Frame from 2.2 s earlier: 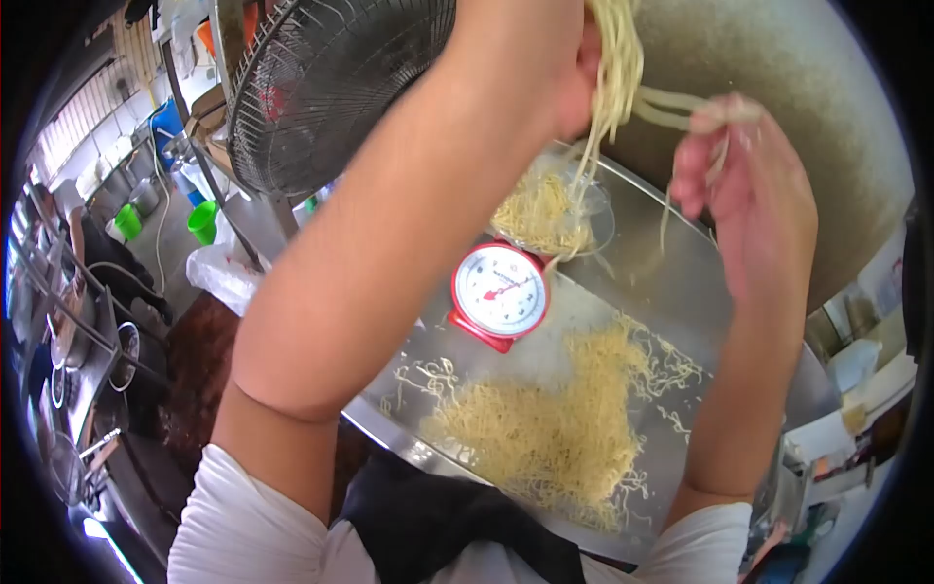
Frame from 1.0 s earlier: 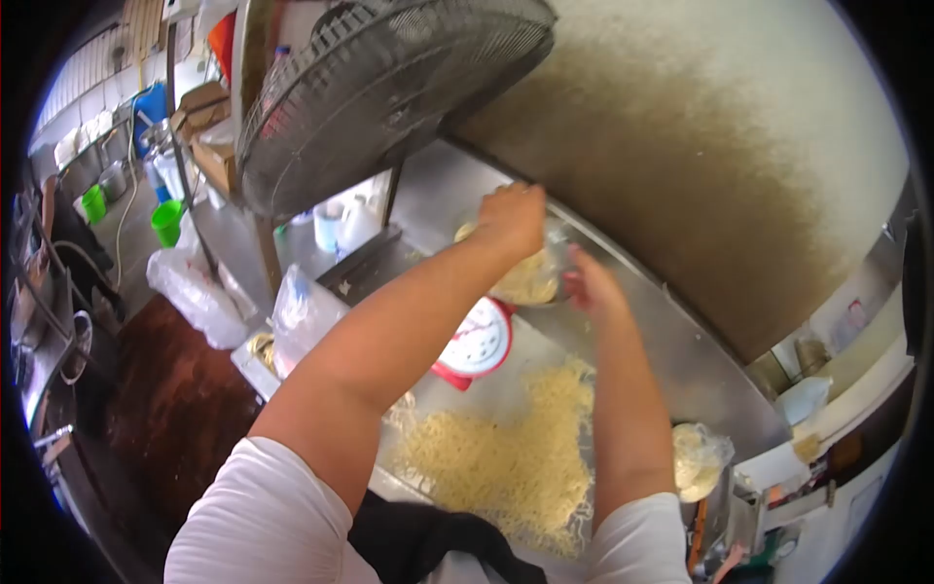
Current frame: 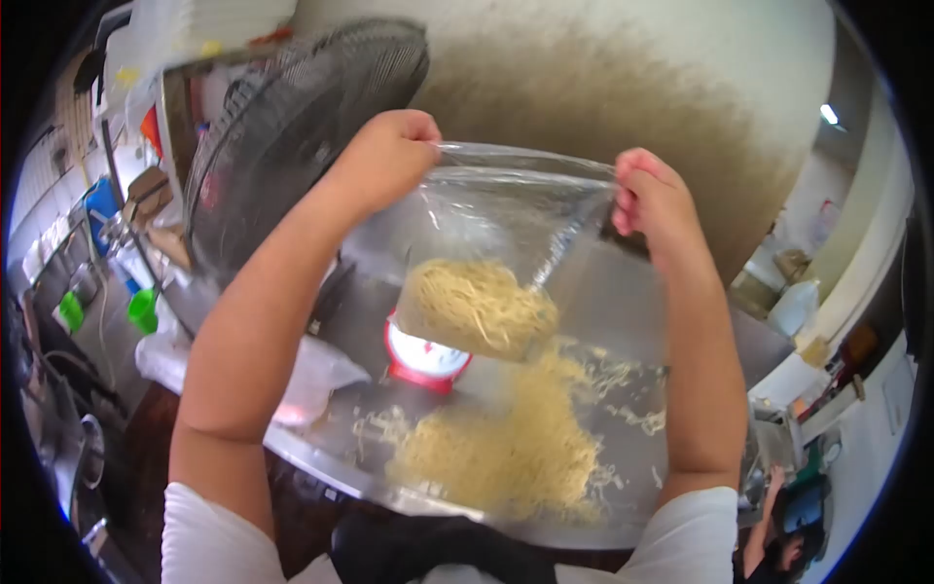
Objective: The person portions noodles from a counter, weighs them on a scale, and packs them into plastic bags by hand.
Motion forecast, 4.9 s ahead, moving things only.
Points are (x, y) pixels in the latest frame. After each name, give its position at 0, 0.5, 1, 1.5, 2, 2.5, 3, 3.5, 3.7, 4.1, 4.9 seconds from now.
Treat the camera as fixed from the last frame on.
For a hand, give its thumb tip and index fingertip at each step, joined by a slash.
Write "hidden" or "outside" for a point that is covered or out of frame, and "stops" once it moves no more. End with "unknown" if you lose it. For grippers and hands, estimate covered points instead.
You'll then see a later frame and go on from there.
clear plastic bag of noodles: (485, 285) (457, 460) (449, 461) (430, 465) (426, 471) (430, 470) (427, 470) (421, 482) (427, 477) (424, 478) (405, 464)
left hand: (434, 152)/(432, 161) (380, 431)/(386, 423) (418, 426)/(430, 437) (433, 466)/(426, 437) (422, 447)/(424, 436) (434, 468)/(425, 440) (436, 457)/(425, 439) (415, 467)/(410, 462) (417, 459)/(419, 448) (410, 460)/(414, 452) (418, 463)/(415, 469)
right hand: (625, 181)/(616, 179) (546, 416)/(538, 420) (505, 446)/(512, 419) (438, 453)/(435, 453) (428, 449)/(428, 439) (435, 413)/(433, 427) (456, 484)/(463, 482) (429, 483)/(428, 485) (437, 442)/(433, 450) (421, 447)/(428, 424) (415, 466)/(414, 454)

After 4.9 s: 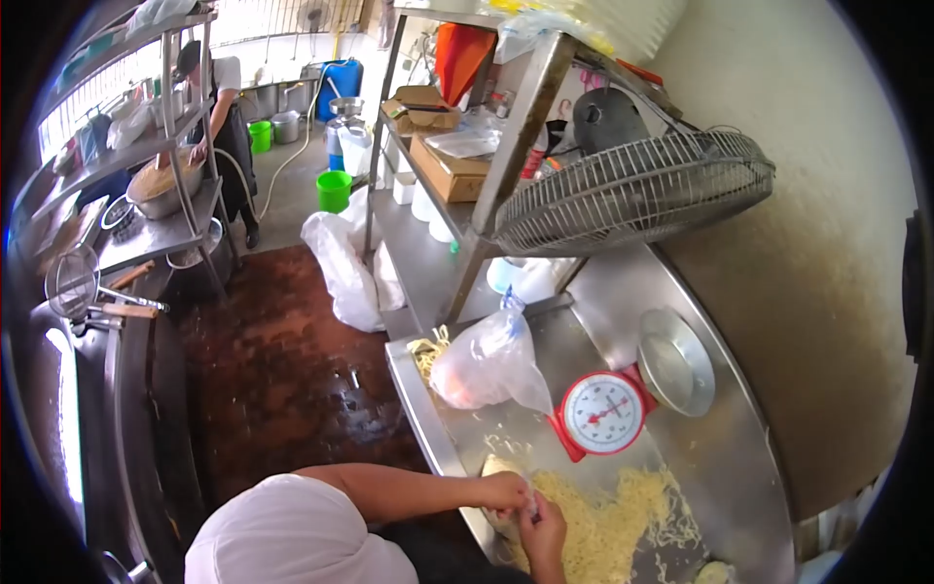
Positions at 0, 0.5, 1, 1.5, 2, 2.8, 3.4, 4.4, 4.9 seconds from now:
clear plastic bag of noodles: (508, 496) (514, 514) (282, 572) hidden hidden hidden hidden hidden hidden
clear plastic bag of noodles: (715, 574) (715, 574) (715, 574) (715, 574) (715, 574) (715, 574) outside (738, 553) (765, 506)
left hand: (530, 506)/(521, 508) (531, 515)/(525, 512) (275, 565)/(277, 575) unknown
right hand: (528, 507)/(534, 498) (544, 520)/(533, 526) (484, 548)/(481, 553) (284, 583)/(290, 583) outside (612, 563)/(610, 563) outside unknown

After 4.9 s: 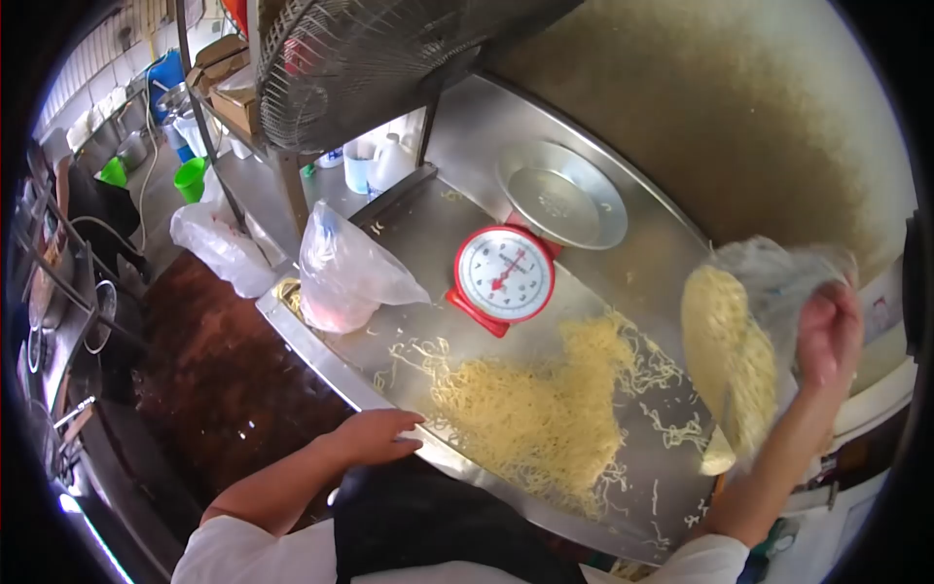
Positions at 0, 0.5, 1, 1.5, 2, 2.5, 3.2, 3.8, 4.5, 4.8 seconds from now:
clear plastic bag of noodles: (741, 343) (583, 172) (554, 190) (556, 186) (568, 173) (560, 199) (566, 195) stops
small bunch of yellow noodles: hidden hidden hidden hidden hidden hidden (496, 397) (530, 401) (484, 356) (482, 402)
left hand: (419, 447)/(419, 421) (389, 445)/(389, 420) (401, 451)/(400, 427) (409, 451)/(410, 428) (387, 438)/(383, 414) (403, 431)/(401, 409) (460, 441)/(464, 419) (516, 388)/(521, 382) (485, 340)/(495, 343) (481, 403)/(488, 399)
right hand: (844, 285)/(842, 268) (673, 137)/(673, 140) (629, 158)/(624, 163) (576, 220)/(606, 197) (632, 139)/(621, 145) (640, 155)/(640, 160) (512, 407)/(508, 394) (540, 420)/(547, 400) (530, 401)/(528, 399) (510, 421)/(507, 416)

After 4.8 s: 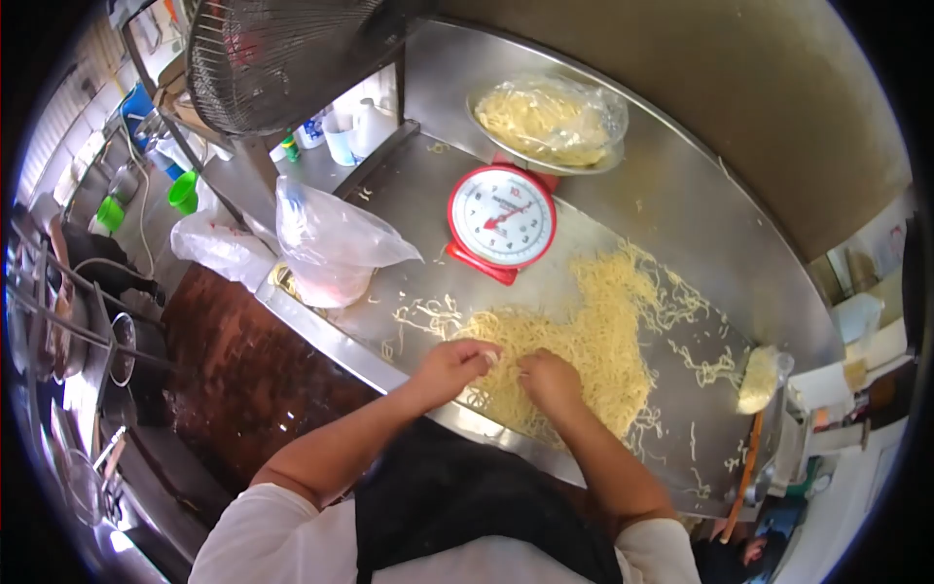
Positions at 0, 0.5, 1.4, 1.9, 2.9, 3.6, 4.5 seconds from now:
clear plastic bag of noodles: (550, 121) (550, 121) (550, 121) (550, 121) (550, 121) (580, 132) (548, 116)
small bunch of yellow noodles: (493, 358) (531, 341) (540, 240) (506, 356) (520, 339) (695, 116) hidden
left hand: (490, 359)/(498, 354) (511, 352)/(522, 330) (532, 228)/(548, 226) (500, 358)/(516, 347) (488, 350)/(484, 353) (573, 73)/(555, 62) (480, 70)/(474, 72)
right hand: (527, 375)/(525, 369) (542, 348)/(539, 326) (564, 358)/(576, 325) (500, 341)/(481, 336) (520, 356)/(521, 337) (726, 74)/(699, 63) (567, 60)/(555, 55)

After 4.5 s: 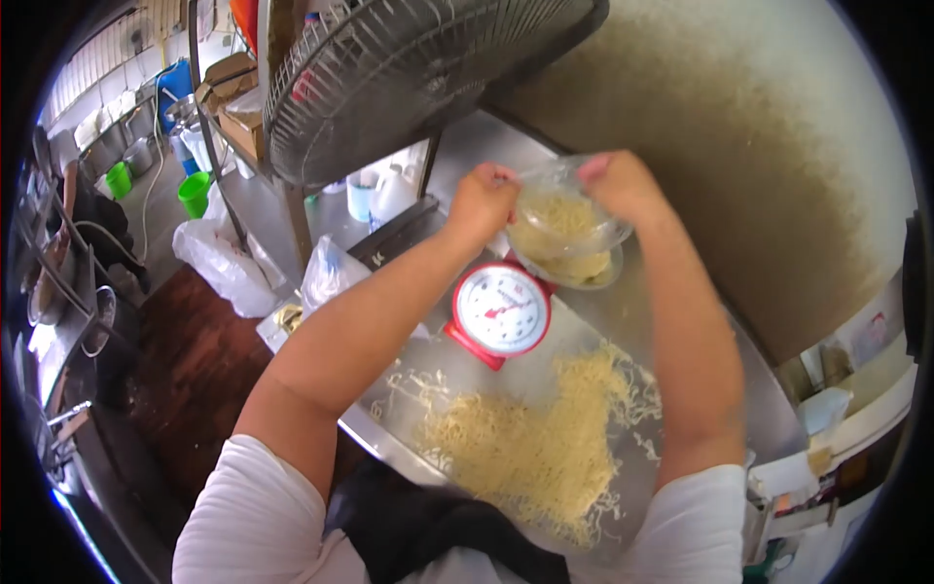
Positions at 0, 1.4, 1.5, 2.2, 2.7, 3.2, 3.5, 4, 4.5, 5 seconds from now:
small bunch of yellow noodles: hidden hidden (469, 424) (543, 378) (541, 366) (509, 399) (526, 401) (517, 468) (526, 451) (642, 425)
left hand: (520, 184)/(513, 183) (445, 443)/(449, 433) (452, 438)/(456, 421) (536, 388)/(544, 388) (535, 384)/(548, 372) (517, 416)/(517, 417) (542, 417)/(542, 419) (511, 465)/(530, 447) (528, 428)/(533, 416) (466, 438)/(450, 431)
right hand: (593, 187)/(583, 179) (480, 436)/(480, 422) (486, 425)/(485, 417) (492, 432)/(491, 423) (476, 440)/(472, 430) (540, 395)/(538, 395) (483, 454)/(479, 434) (523, 424)/(494, 422) (535, 427)/(527, 430) (664, 397)/(657, 403)

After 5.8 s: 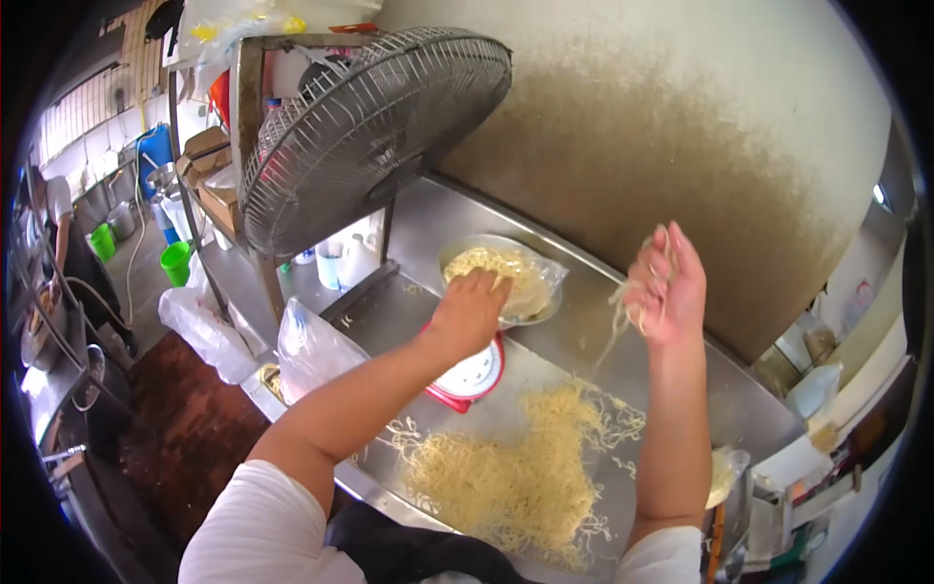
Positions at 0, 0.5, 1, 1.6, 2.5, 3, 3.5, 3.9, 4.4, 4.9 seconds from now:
clear plastic bag of noodles: (511, 280) (497, 279) (504, 284) (514, 287) (528, 256) (450, 468) (454, 487) (442, 494) (427, 480) (426, 485)
left hand: (498, 310)/(505, 288) (467, 218)/(464, 223) (471, 224)/(470, 230) (472, 227)/(472, 232) (496, 154)/(503, 158) (429, 397)/(438, 393) (454, 483)/(450, 470) (449, 489)/(454, 474) (425, 463)/(420, 464) (446, 490)/(448, 460)
right hand: (675, 229)/(665, 240) (482, 253)/(485, 246) (495, 270)/(494, 270) (485, 239)/(487, 246) (619, 189)/(614, 187) (552, 418)/(548, 416) (524, 471)/(521, 455) (432, 485)/(437, 471) (435, 462)/(437, 465) (458, 432)/(453, 455)

